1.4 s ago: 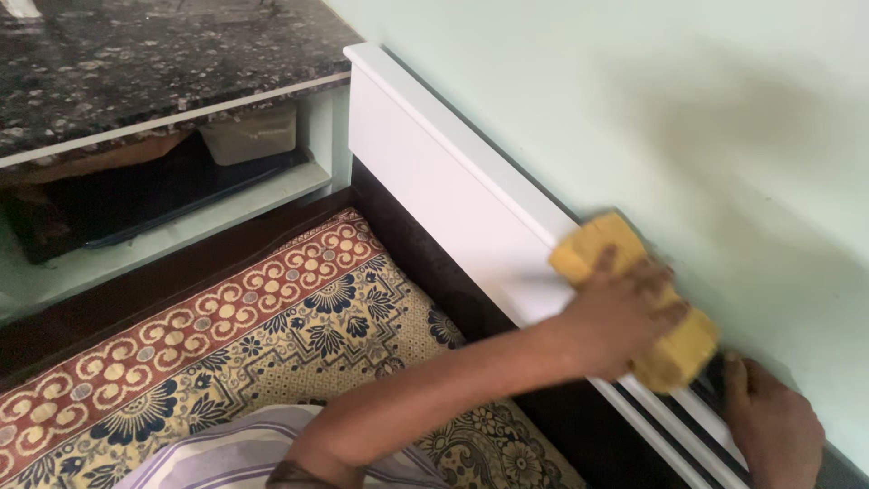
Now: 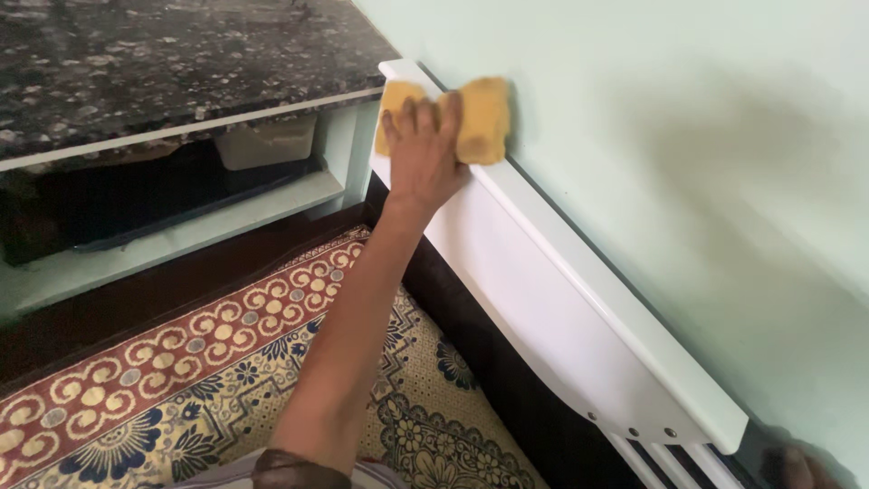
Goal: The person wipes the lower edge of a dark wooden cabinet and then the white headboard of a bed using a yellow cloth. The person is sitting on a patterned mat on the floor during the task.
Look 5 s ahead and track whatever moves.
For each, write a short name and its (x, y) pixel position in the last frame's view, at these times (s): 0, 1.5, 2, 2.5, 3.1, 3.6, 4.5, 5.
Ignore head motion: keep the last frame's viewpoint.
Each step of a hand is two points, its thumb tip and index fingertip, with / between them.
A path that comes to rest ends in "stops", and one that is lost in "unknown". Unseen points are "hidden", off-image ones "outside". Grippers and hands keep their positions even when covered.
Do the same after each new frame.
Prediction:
yellow sponge: (444, 120) (607, 315) (702, 426) (633, 345) (697, 407) (732, 422) (697, 388) (720, 403)
left hand: (456, 162)/(443, 96) (579, 359)/(604, 292) (696, 443)/(791, 455) (655, 383)/(695, 357) outside/(767, 442) (732, 450)/(765, 380) (648, 323)/(635, 303) (637, 327)/(642, 299)
right hand: (796, 427)/(782, 420) (770, 430)/(773, 433) (751, 445)/(764, 437) (773, 433)/(769, 424) (821, 440)/(788, 425) (763, 471)/(777, 426) (690, 451)/(745, 393) (713, 464)/(764, 410)

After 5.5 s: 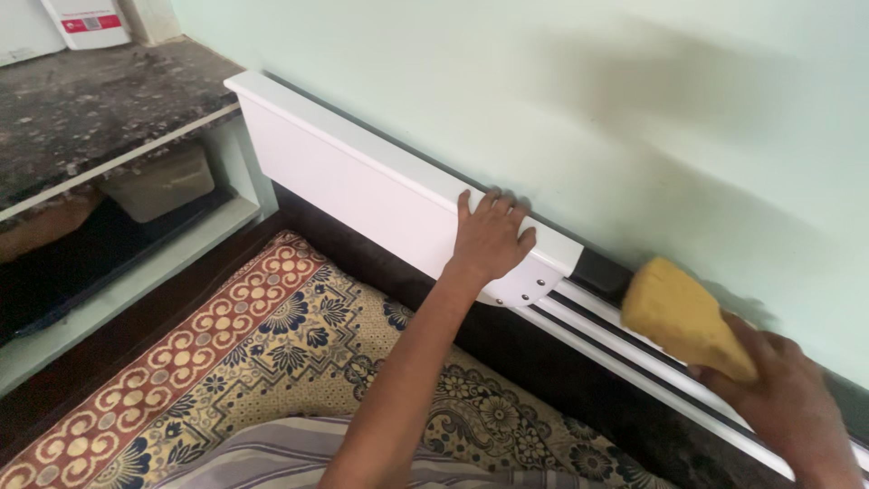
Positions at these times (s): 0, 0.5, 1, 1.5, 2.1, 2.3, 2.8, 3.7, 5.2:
yellow sponge: (686, 322) (637, 285) (695, 314) (686, 304) (679, 315) (679, 310) (648, 291) (637, 287) (719, 356)
left hand: (529, 230)/(521, 204) (560, 240)/(547, 214) (555, 240)/(547, 217) (559, 239)/(550, 216) (554, 242)/(547, 225) (554, 242)/(547, 222) (571, 250)/(566, 226) (582, 265)/(587, 245) (575, 256)/(564, 250)
right hand: (690, 373)/(728, 313) (645, 341)/(680, 286) (697, 365)/(738, 319) (682, 360)/(731, 305) (687, 350)/(710, 319) (694, 351)/(711, 317) (684, 343)/(690, 298) (640, 326)/(663, 279) (721, 406)/(753, 353)

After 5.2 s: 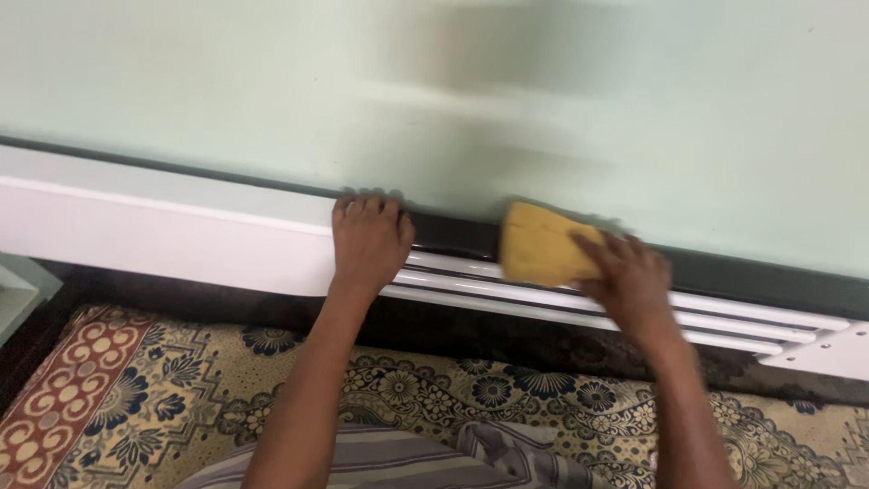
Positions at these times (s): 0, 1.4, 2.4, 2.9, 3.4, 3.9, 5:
yellow sponge: (554, 249) (720, 310) (435, 284) (474, 286) (434, 292) (428, 301) (416, 312)
left hand: (405, 216)/(394, 213) (401, 208)/(387, 210) (427, 212)/(396, 201) (427, 221)/(394, 202) (424, 216)/(395, 195) (425, 216)/(395, 196) (421, 222)/(389, 200)
right hand: (569, 289)/(575, 235) (721, 332)/(740, 310) (451, 294)/(438, 267) (489, 311)/(479, 277) (453, 304)/(436, 276) (446, 318)/(431, 290) (434, 328)/(416, 296)

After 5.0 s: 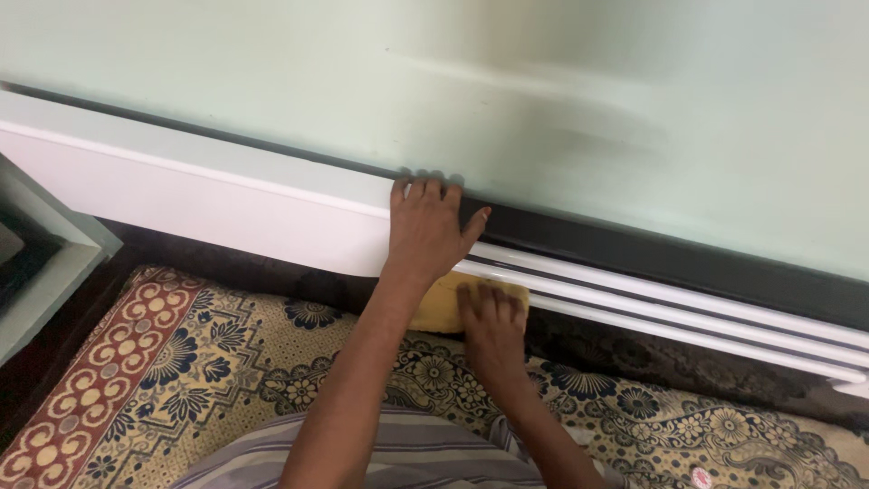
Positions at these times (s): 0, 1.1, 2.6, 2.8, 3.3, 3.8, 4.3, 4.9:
yellow sponge: (464, 303) (585, 315) (578, 329) (657, 342) (713, 347) (627, 338) (670, 346) outside
left hand: (485, 211)/(453, 183) (483, 210)/(456, 182) (518, 219)/(502, 207) (516, 216)/(498, 208) (515, 215)/(500, 199) (511, 211)/(494, 205) stops
right hand: (481, 322)/(466, 286) (596, 331)/(589, 290) (583, 361)/(599, 319) (674, 376)/(683, 330) (674, 360)/(721, 340) (621, 357)/(620, 313) (670, 363)/(676, 315) (867, 416)/outside

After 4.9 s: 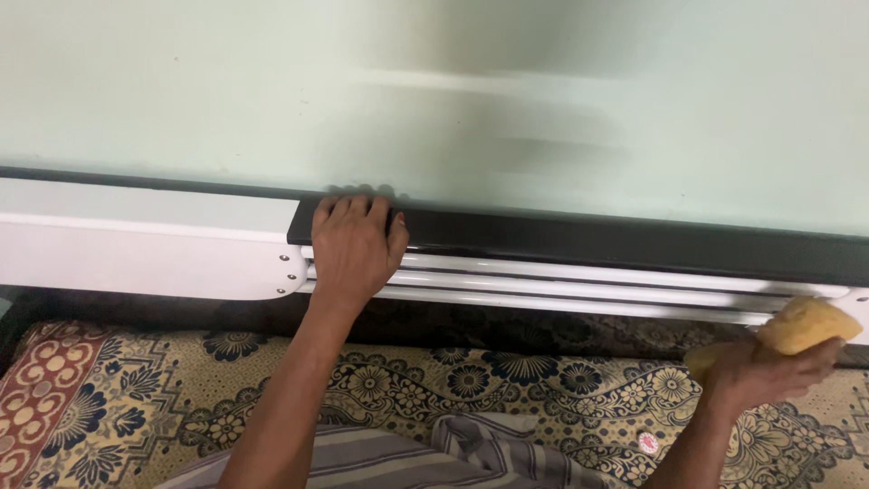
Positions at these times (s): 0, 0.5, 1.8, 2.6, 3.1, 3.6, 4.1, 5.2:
yellow sponge: (785, 334) (664, 312) (743, 325) (619, 329) (549, 271) (605, 246) (782, 244) (383, 218)
left hand: (396, 215)/(381, 215) (397, 209)/(382, 207) (375, 209)/(365, 203) (390, 214)/(376, 207) (401, 215)/(384, 208) (403, 218)/(386, 207) (400, 219)/(384, 209) (309, 180)/(309, 168)
right hand: (765, 338)/(825, 336) (639, 324)/(680, 298) (738, 336)/(772, 321) (605, 324)/(651, 339) (542, 310)/(568, 270) (602, 259)/(561, 226) (801, 264)/(793, 228) (370, 248)/(334, 199)

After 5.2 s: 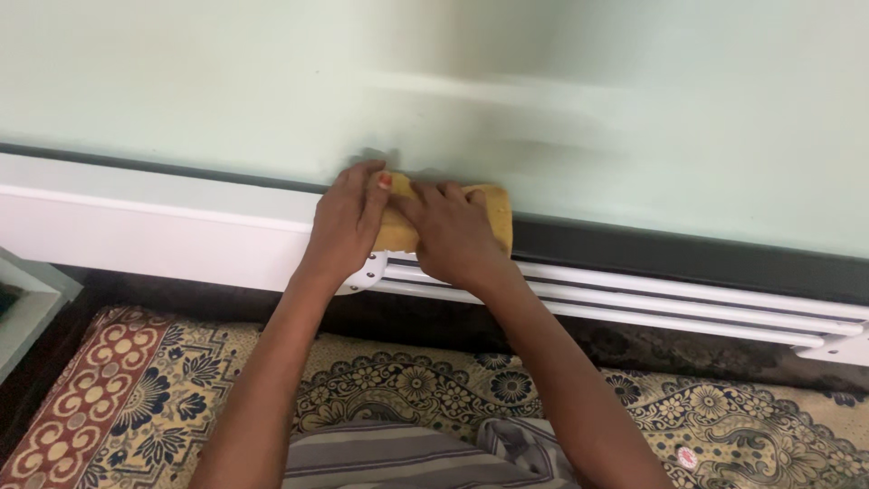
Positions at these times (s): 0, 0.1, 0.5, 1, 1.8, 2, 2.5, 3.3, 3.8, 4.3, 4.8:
yellow sponge: (443, 216) (441, 217) (440, 256) (424, 286) (468, 296) (486, 300) (522, 306) (416, 310) (574, 331) (683, 341) (739, 349)
left hand: (385, 175)/(379, 162) (383, 171)/(380, 168) (391, 185)/(391, 202) (406, 186)/(404, 199) (431, 214)/(398, 193) (431, 214)/(398, 187) (424, 209)/(390, 186) (416, 205)/(384, 181) (407, 210)/(379, 188) (385, 207)/(362, 189) (380, 205)/(357, 192)
right hand: (428, 244)/(397, 194) (433, 248)/(395, 199) (434, 274)/(395, 241) (422, 306)/(385, 282) (470, 317)/(433, 290) (485, 327)/(451, 307) (510, 332)/(485, 311) (419, 343)/(386, 317) (579, 348)/(538, 331) (662, 346)/(665, 333) (718, 342)/(773, 351)

